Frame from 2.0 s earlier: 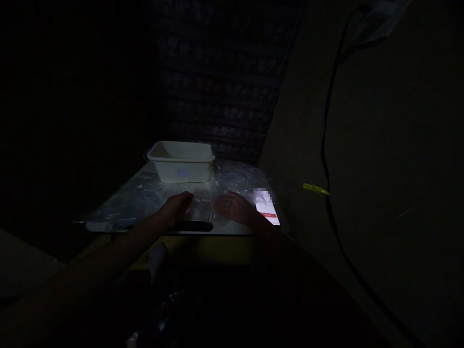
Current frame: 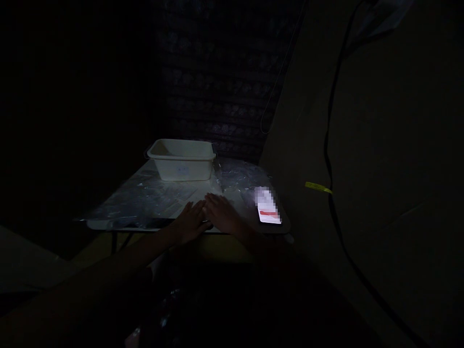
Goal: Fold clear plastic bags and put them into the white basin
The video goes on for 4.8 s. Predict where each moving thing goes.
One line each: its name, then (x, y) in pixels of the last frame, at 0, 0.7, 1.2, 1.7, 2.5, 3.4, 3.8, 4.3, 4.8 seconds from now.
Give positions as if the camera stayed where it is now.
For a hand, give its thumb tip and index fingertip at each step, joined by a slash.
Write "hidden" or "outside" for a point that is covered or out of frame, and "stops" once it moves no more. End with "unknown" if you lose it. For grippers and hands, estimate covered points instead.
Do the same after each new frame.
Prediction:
clear plastic bag: (210, 208) (210, 208) (216, 207) (214, 207) (202, 197) (208, 193) (211, 200) (207, 204) (207, 206)
right hand: (204, 211)/(202, 199) (211, 216)/(212, 204) (225, 210)/(227, 202) (223, 201)/(223, 201) (213, 190)/(211, 191) (215, 195)/(217, 194) (220, 197)/(215, 193) (210, 204)/(206, 197) (204, 212)/(205, 201)

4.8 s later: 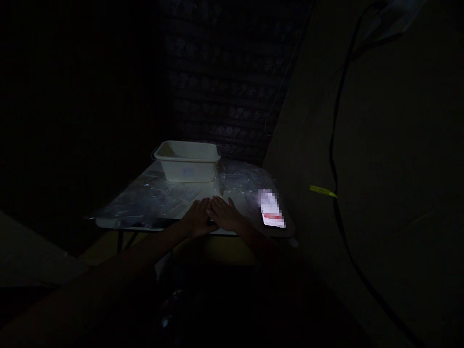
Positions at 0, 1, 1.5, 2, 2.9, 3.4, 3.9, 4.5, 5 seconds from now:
clear plastic bag: (211, 207) (210, 202) (208, 202) (212, 188) (216, 183) (226, 178) (199, 174) stops
left hand: (218, 227)/(214, 202) (201, 198)/(203, 201) (206, 199)/(207, 198) (207, 190)/(205, 188) (187, 173)/(189, 166) (182, 175)/(183, 172) (182, 189)/(183, 190) (180, 187)/(181, 187) (181, 179)/(182, 178)
right hand: (208, 213)/(209, 202) (218, 200)/(217, 202) (215, 197)/(213, 195) (216, 191)/(218, 190) (223, 189)/(225, 195) (234, 182)/(230, 185) (208, 164)/(205, 166) (205, 162)/(204, 164) (224, 162)/(219, 162)

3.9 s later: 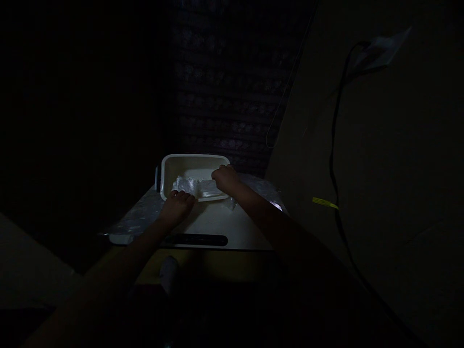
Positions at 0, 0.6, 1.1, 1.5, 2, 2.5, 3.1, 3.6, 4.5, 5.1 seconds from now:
clear plastic bag: hidden hidden hidden hidden hidden hidden (152, 211) (175, 215) (222, 209) (244, 212)
left hand: (193, 204)/(193, 203) (190, 201)/(191, 201) (191, 193)/(192, 192) (194, 202)/(193, 202) (191, 202)/(191, 201) (192, 194)/(194, 179) (192, 193)/(191, 178) (177, 199)/(177, 197) (205, 209)/(208, 200) (248, 206)/(244, 201)
right hand: (218, 179)/(215, 180) (214, 176)/(212, 178) (233, 177)/(227, 176) (205, 194)/(206, 195) (207, 183)/(206, 183) (243, 180)/(238, 178) (226, 204)/(220, 202) (193, 220)/(192, 221) (241, 198)/(237, 200) (250, 196)/(251, 198)

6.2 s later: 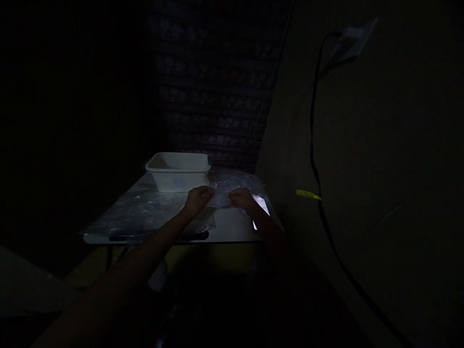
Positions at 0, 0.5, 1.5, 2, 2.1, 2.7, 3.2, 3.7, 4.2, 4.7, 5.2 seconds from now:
clear plastic bag: (221, 198) (225, 199) (211, 206) (209, 207) (212, 208) (215, 208) (216, 215) (216, 214) (214, 216) (216, 214) (218, 204)
left hand: (213, 192)/(214, 193) (203, 195)/(207, 194) (197, 178)/(197, 184) (200, 183)/(198, 190) (206, 187)/(203, 194) (199, 189)/(198, 191) (200, 193)/(200, 194) (201, 195)/(198, 197) (200, 203)/(198, 202) (202, 208)/(199, 207) (200, 193)/(201, 194)

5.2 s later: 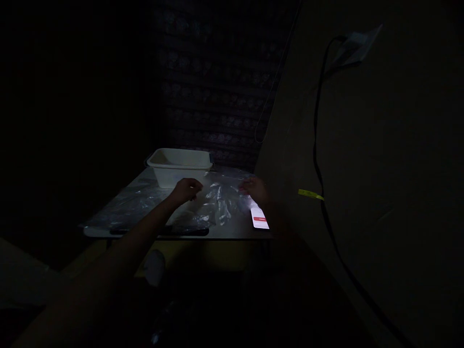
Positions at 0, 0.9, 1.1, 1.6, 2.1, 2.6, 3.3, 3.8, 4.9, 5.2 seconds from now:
clear plastic bag: (220, 201) (212, 208) (204, 207) (202, 209) (201, 210) (202, 210) (206, 207) (197, 207) stops
left hand: (202, 190)/(202, 191) (189, 215)/(193, 215) (191, 213)/(190, 217) (190, 218)/(193, 218) (188, 220)/(194, 206) (195, 221)/(197, 222) (194, 208)/(196, 202) (189, 213)/(187, 208) (199, 217)/(199, 215) (201, 225)/(202, 213)

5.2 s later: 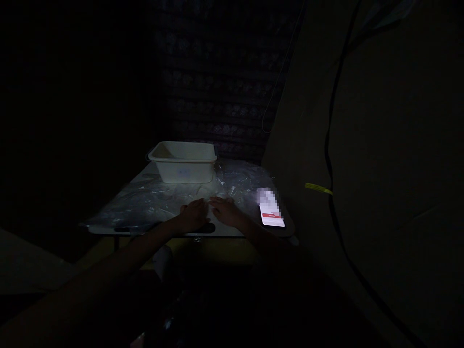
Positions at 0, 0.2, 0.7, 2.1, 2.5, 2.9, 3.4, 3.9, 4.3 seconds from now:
clear plastic bag: (205, 204) (207, 203) (208, 204) (234, 202) (234, 200) (233, 199) (236, 206) (228, 211) (227, 213)
left hand: (207, 220)/(207, 207) (208, 222)/(209, 207) (210, 221)/(214, 208) (228, 218)/(225, 213) (224, 206)/(226, 198) (221, 191)/(220, 189) (239, 226)/(228, 222) (244, 251)/(236, 245) (237, 248)/(233, 247)
right hand: (214, 210)/(206, 203) (222, 203)/(212, 195) (220, 202)/(214, 195) unknown

